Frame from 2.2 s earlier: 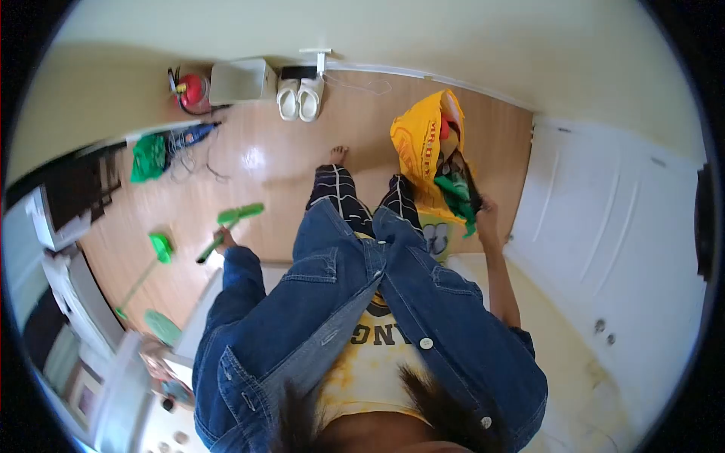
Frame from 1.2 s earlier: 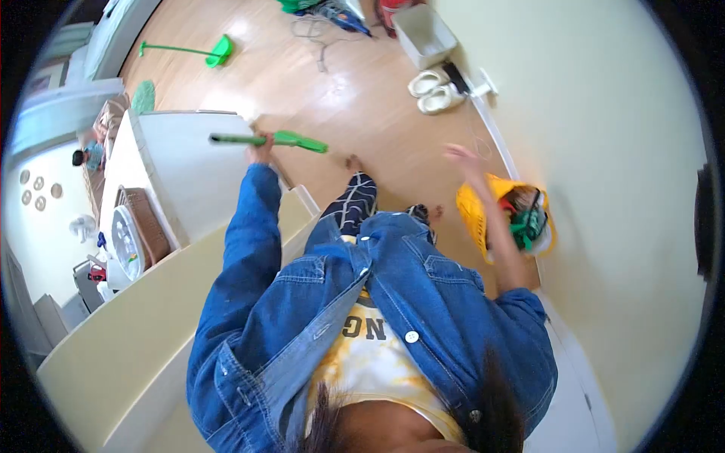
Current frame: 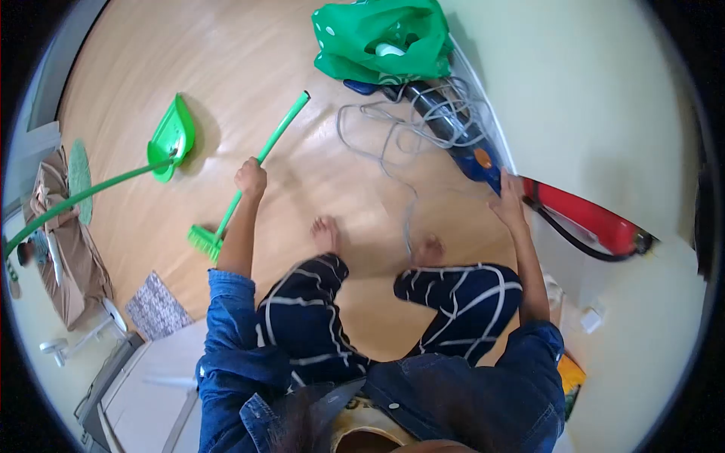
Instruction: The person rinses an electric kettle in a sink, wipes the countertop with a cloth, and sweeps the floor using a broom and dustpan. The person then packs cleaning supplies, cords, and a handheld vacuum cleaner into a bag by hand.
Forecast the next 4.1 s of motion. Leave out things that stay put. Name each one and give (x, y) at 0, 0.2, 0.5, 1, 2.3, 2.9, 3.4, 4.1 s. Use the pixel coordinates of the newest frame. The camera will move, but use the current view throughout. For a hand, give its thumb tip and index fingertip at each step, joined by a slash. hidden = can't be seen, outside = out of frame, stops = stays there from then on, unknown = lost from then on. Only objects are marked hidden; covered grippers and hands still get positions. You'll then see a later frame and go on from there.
green broom: (248, 179) (253, 154) (249, 163) (243, 178) stops
green tote bag: (382, 41) (382, 41) (393, 47) (375, 74) (413, 70) (387, 69) (386, 76) (394, 73)
blue handheld vacuum cleaner: (451, 127) (452, 129) (447, 144) (452, 193) (415, 193) (449, 149) (441, 153) (423, 155)
grey power cord: (410, 134) (410, 134) (410, 134) (432, 183) (399, 183) (426, 141) (421, 145) (394, 134)
left hand: (254, 169)/(254, 164) (267, 119)/(252, 102) (368, 19)/(355, 3) (310, 160)/(327, 157) (384, 53)/(387, 48) (383, 89)/(427, 84) (388, 80)/(422, 71) (375, 49)/(378, 24)
right hand: (491, 197)/(501, 166) (491, 183)/(503, 162) (482, 209)/(495, 189) (464, 271)/(481, 255) (466, 276)/(481, 252) (459, 228)/(477, 205) (452, 239)/(472, 216) (435, 232)/(453, 208)

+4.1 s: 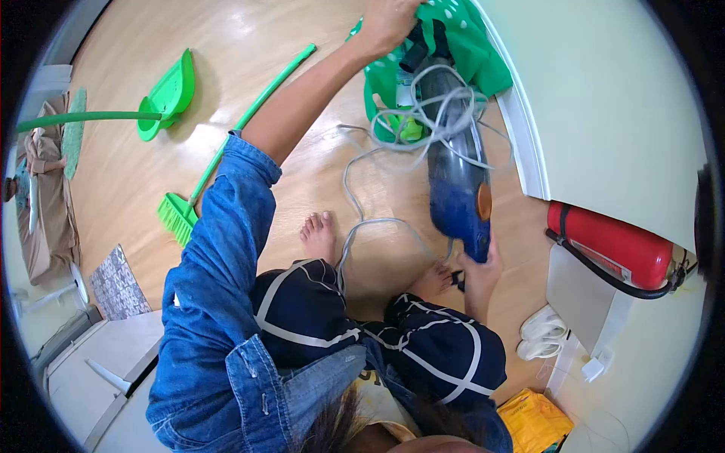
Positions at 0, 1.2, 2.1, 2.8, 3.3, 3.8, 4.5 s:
green tote bag: (436, 62) (391, 92) (394, 116) (465, 229) (461, 258) (465, 245) (442, 244)
blue handheld vacuum cleaner: (455, 159) (455, 72) (527, 235) stops
grey power cord: (428, 125) (402, 107) (447, 130) (529, 211) (519, 240) (642, 342) (619, 372)
left hand: (427, 23)/outside (398, 111)/(407, 81) unknown
right hand: (462, 250)/(486, 223) (453, 28)/(431, 19) (652, 134)/(638, 122) (495, 264)/(504, 246) (487, 230)/(491, 192) (690, 296)/(681, 267) unknown

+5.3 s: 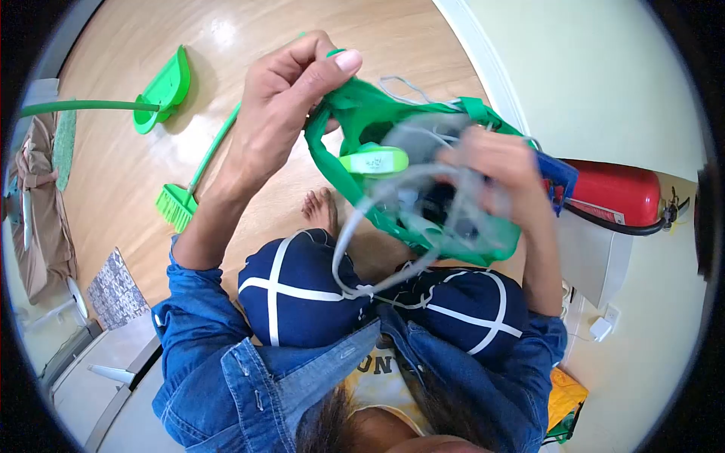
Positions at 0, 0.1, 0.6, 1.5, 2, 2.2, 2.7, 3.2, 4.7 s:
green tote bag: (413, 176) (416, 171) (402, 194) (440, 166) (475, 173) (474, 178) (479, 194) (478, 187) (533, 223)
grey power cord: (425, 198) (397, 190) (405, 213) (427, 184) stops
left hand: (352, 56)/(328, 89) (357, 57)/(330, 87) (368, 157)/(343, 162) (309, 116)/(331, 25) (325, 166)/(389, 104) (321, 171)/(378, 100) (332, 205)/(329, 207) (355, 238)/(361, 184) (543, 217)/(571, 182)
right hand: (457, 172)/(468, 164) (413, 172)/(418, 170) (435, 211)/(438, 185) (463, 187)/(450, 176) (537, 208)/(545, 190) (506, 212)/(548, 188) (590, 222)/(589, 205) (607, 219)/(607, 209) (645, 240)/(639, 224)

